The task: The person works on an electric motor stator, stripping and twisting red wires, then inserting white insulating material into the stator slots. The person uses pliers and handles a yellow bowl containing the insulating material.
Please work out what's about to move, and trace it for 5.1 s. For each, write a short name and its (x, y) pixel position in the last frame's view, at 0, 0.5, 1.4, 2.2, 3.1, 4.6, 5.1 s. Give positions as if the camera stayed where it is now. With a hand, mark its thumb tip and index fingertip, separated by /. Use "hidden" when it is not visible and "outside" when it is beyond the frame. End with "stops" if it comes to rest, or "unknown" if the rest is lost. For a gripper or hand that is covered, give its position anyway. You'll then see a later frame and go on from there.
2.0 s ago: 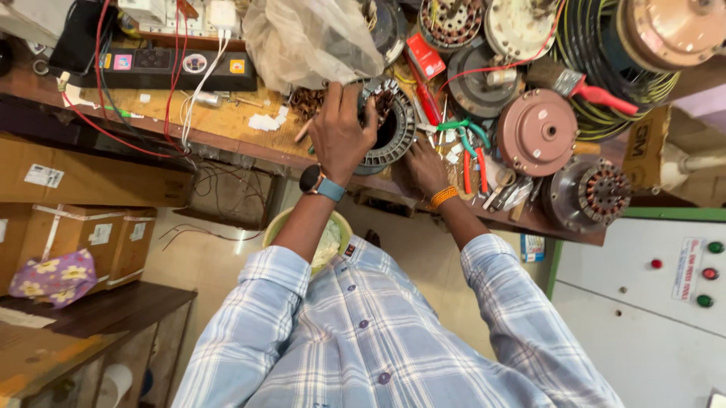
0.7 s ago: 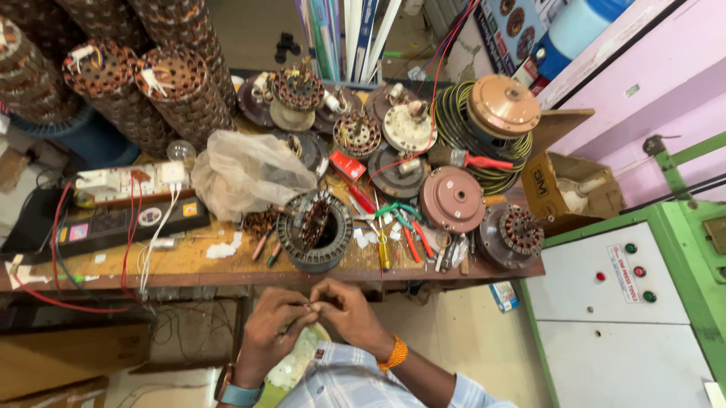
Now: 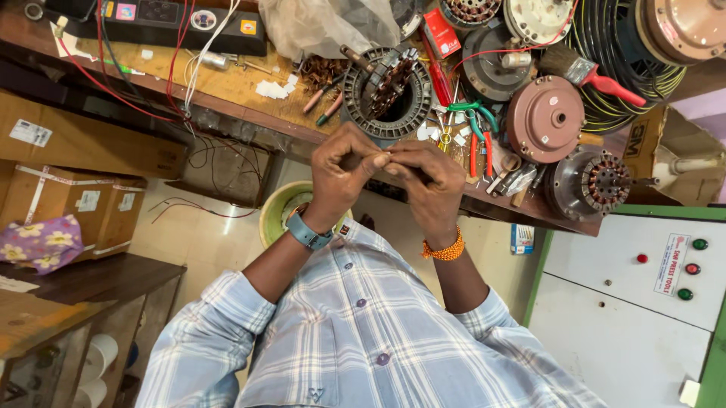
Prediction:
left hand: (383, 155)/(377, 159) (374, 98)/(367, 63) (384, 83)/(377, 57) (342, 78)/(331, 50) (370, 184)/(359, 176) (378, 90)/(380, 54) (388, 69)/(377, 54)
right hand: (388, 164)/(392, 156) (386, 81)/(392, 78) (389, 84)/(397, 70) (403, 109)/(401, 103) (367, 183)/(374, 178) (386, 78)/(391, 72) (417, 124)/(415, 119)

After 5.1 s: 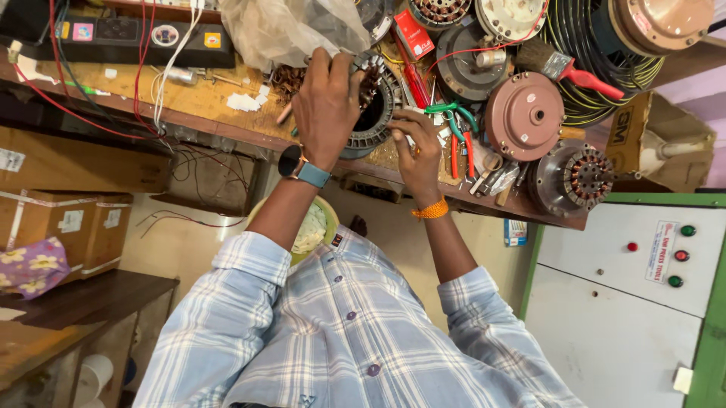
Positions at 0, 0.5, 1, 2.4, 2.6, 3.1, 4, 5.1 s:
copper-wound stator with shaft: (366, 85) (363, 79) (352, 96) (362, 91) (362, 91) (350, 79) (359, 101) hidden
small white insulation piece: hidden hidden hidden (343, 165) (366, 123) (356, 68) hidden hidden
left hand: (360, 75)/(347, 61) (353, 79)/(336, 69) (358, 78)/(336, 63) (345, 163)/(333, 173) (330, 123)/(339, 126) (350, 96)/(349, 60) (349, 82)/(331, 80) unknown
right hand: (394, 129)/(393, 124) (442, 122)/(432, 124) (399, 126)/(396, 113) (349, 174)/(354, 166) (367, 133)/(372, 131) (360, 85)/(365, 81) (404, 134)/(404, 131) (405, 118)/(406, 98)

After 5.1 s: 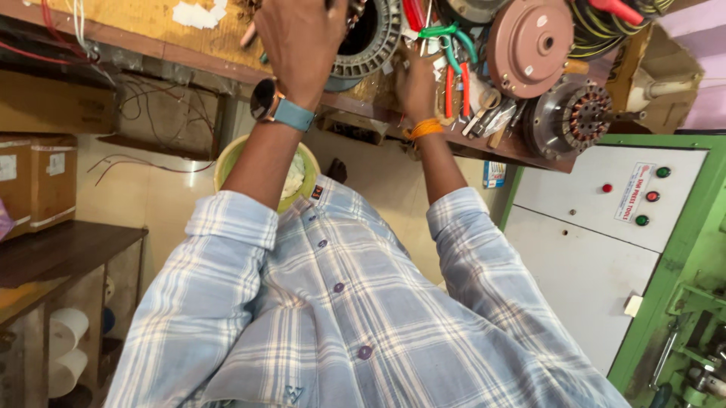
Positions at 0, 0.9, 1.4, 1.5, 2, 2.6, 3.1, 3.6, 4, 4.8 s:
copper-wound stator with shaft: hidden (352, 0) (352, 0) (352, 0) outside (349, 13) stops
small white insulation piece: hidden (315, 152) (310, 125) (346, 59) hidden hidden hidden hidden hidden hidden
right hand: (396, 44)/(397, 19) (319, 141)/(321, 141) (318, 128)/(321, 121) (345, 74)/(352, 72) outside (401, 59)/(402, 52) (376, 89)/(380, 62) (397, 79)/(392, 55) (406, 71)/(398, 51) (330, 151)/(334, 143)

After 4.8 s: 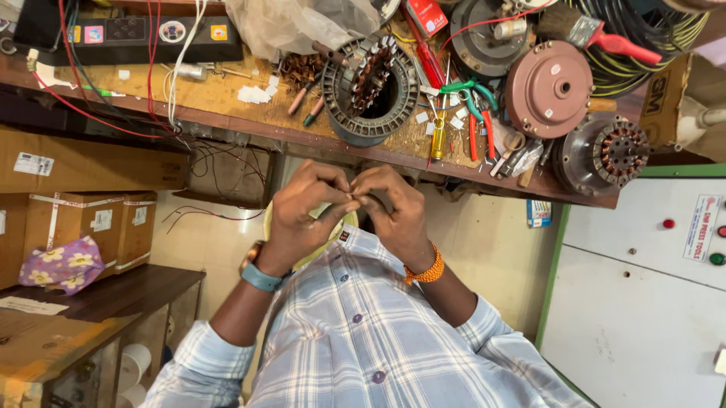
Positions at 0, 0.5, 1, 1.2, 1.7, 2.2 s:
copper-wound stator with shaft: (372, 75) (372, 75) (356, 66) (361, 60) (375, 79) (377, 67)
small white insulation piece: (351, 195) (363, 173) (365, 58) hidden hidden hidden
left hand: (357, 207)/(345, 201) (353, 173)/(355, 169) (361, 86)/(357, 53) (364, 73)/(361, 39) (367, 63)/(350, 66) (367, 60)/(350, 49)
right hand: (357, 197)/(362, 190) (370, 175)/(371, 171) (371, 71)/(376, 64) (369, 61)/(377, 56) (432, 117)/(431, 111) (406, 154)/(401, 128)

